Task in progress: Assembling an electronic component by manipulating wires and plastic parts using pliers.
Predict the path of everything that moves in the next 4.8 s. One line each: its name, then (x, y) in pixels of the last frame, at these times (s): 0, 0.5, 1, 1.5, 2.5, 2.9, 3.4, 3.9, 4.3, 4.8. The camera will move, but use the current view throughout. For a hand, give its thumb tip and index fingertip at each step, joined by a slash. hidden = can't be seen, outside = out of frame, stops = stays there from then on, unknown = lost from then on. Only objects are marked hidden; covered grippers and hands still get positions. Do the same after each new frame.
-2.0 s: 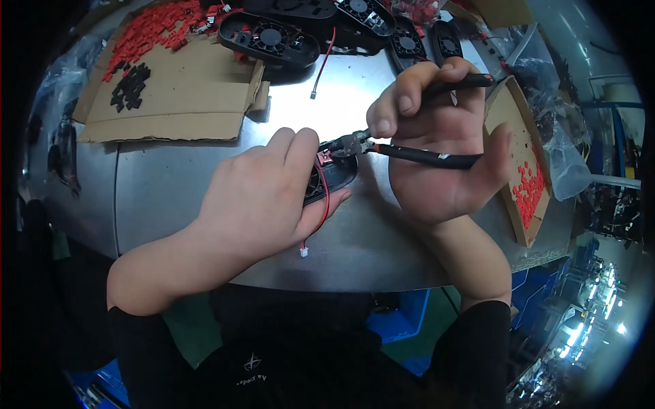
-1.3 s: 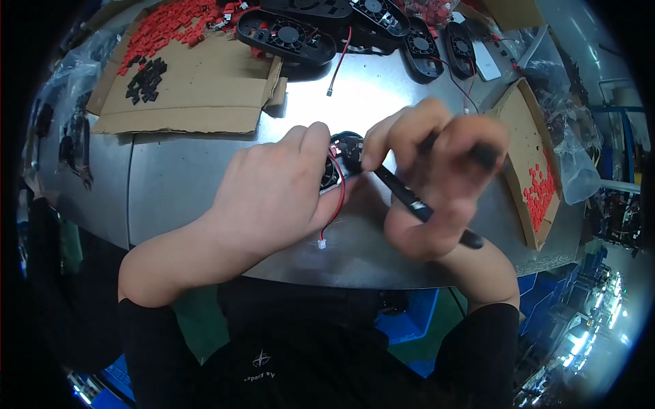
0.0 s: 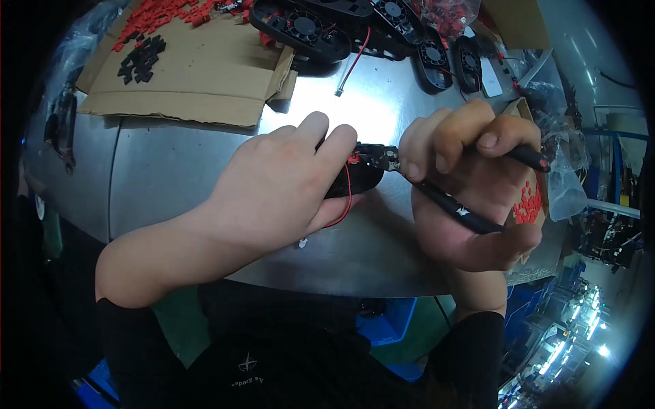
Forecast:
black-handled cutting pliers: (430, 172) (423, 171) (427, 157) (421, 201) (422, 147) (431, 166) (455, 181) (461, 185) (490, 168) (431, 239)
black oval fan housing with red wire: (338, 174) (336, 171) (336, 170) (338, 170) (353, 159) (419, 117) (382, 194) (399, 199) (382, 200) (385, 196)
left hand: (344, 198)/(331, 152) (343, 194)/(330, 149) (348, 192)/(328, 146) (346, 194)/(320, 154) (358, 191)/(374, 107) (398, 209)/(401, 88) (349, 206)/(387, 145) (366, 232)/(390, 162) (382, 230)/(373, 180) (389, 225)/(369, 178)
right hand: (546, 268)/(488, 139) (535, 256)/(485, 146) (544, 195)/(486, 134) (469, 295)/(454, 197) (392, 159)/(399, 132) (430, 132)/(437, 108) (433, 174)/(427, 131) (427, 188)/(425, 160) (489, 145)/(479, 121) (552, 345)/(507, 177)

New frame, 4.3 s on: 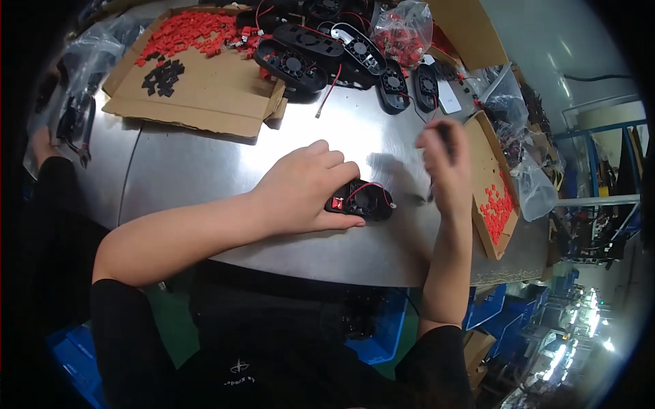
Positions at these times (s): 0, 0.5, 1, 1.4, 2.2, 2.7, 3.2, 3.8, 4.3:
black-handled cutting pliers: (440, 164) (380, 195) (369, 194) (395, 183) (389, 195) (377, 201) (387, 219) (385, 227) (380, 206)
black oval fan housing with red wire: (354, 198) (356, 195) (350, 195) (357, 194) (358, 225) (346, 234) (356, 224) (362, 229) (354, 243)
left hand: (356, 223)/(346, 182) (361, 219)/(342, 181) (357, 218)/(341, 183) (363, 215)/(348, 176) (348, 247)/(352, 205) (342, 254)/(352, 220) (352, 244)/(352, 208) (348, 244)/(358, 212) (342, 260)/(340, 231)
right hand: (434, 144)/(429, 129) (504, 264)/(417, 139) (500, 264)/(400, 132) (502, 159)/(423, 133) (460, 159)/(436, 174) (471, 195)/(400, 203) (446, 276)/(424, 208) (456, 280)/(412, 216) (466, 163)/(419, 199)

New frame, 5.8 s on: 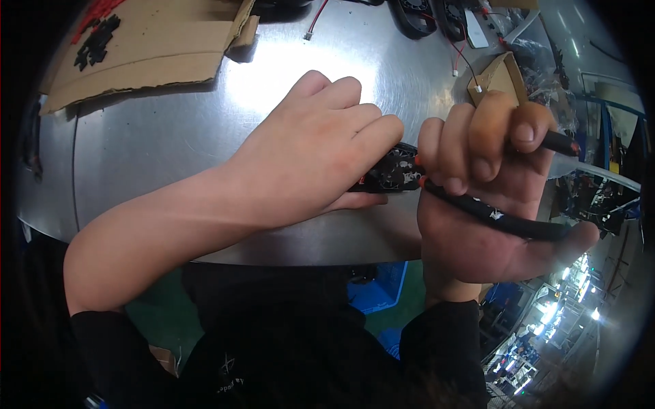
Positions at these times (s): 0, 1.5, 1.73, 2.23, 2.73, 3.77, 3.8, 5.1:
black-handled cutting pliers: (461, 179) (455, 238) (455, 229) (452, 220) (441, 215) (452, 217) (452, 219) (434, 84)
black oval fan housing with red wire: (381, 170) (384, 176) (377, 172) (384, 165) (380, 164) (379, 167) (379, 166) outside
left hand: (360, 190)/(383, 145) (365, 172)/(381, 149) (358, 190)/(375, 148) (356, 189)/(373, 142) (356, 191)/(369, 140) (360, 191)/(366, 144) (359, 189)/(365, 143) outside
right hand: (603, 262)/(531, 141) (544, 349)/(437, 273) (541, 350)/(461, 258) (555, 338)/(521, 234) (558, 337)/(510, 230) (571, 316)/(516, 210) (564, 322)/(510, 218) (480, 56)/(426, 34)

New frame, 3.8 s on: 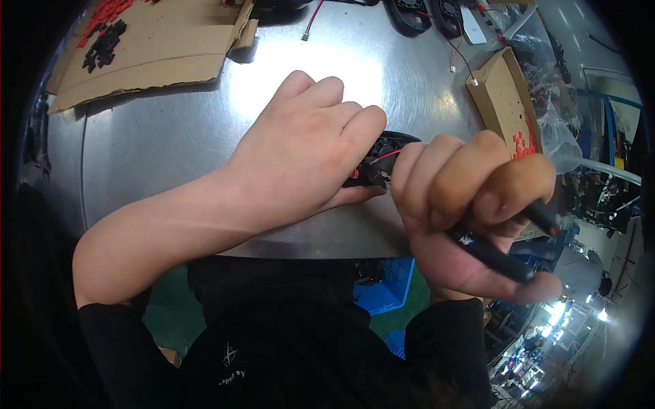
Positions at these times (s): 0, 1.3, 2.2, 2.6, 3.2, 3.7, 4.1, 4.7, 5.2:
black-handled cutting pliers: (450, 210) (430, 78) (424, 81) (439, 90) (455, 107) stops
black oval fan housing with red wire: (377, 158) outside outside stops
black oval fan housing with red wire: hidden outside (266, 160) (336, 211) (336, 211) (341, 188) (329, 93) (326, 87) (341, 81)
small red switch part: hidden hidden hidden hidden (333, 37) (453, 56) (354, 124) (328, 144) (351, 143)
left hand: (358, 183)/(362, 137) outside (233, 168)/(242, 128) (242, 123)/(250, 80) (325, 48)/(317, 13) (328, 216)/(356, 148) (301, 25)/(371, 87) (298, 32)/(356, 80) (329, 65)/(344, 88)
right hand: (568, 312)/(503, 200) (477, 50)/(421, 30) (318, 89)/(357, 38) (355, 76)/(391, 39) (359, 107)/(401, 38) (449, 70)/(457, 51) (351, 146)/(364, 117) (334, 160)/(349, 142) (320, 155)/(331, 136)

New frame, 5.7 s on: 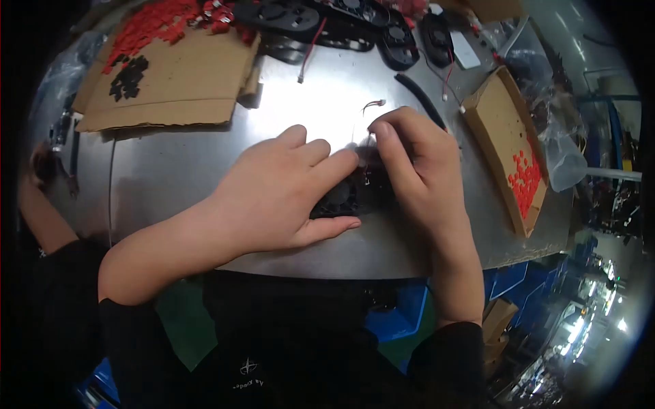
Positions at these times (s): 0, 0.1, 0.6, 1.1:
left hand: (350, 220)/(340, 166) (346, 221)/(337, 168) (340, 222)/(331, 169) (337, 217)/(334, 173)
right hand: (383, 129)/(385, 133) (371, 136)/(383, 152) (414, 122)/(406, 149) (403, 139)/(403, 150)

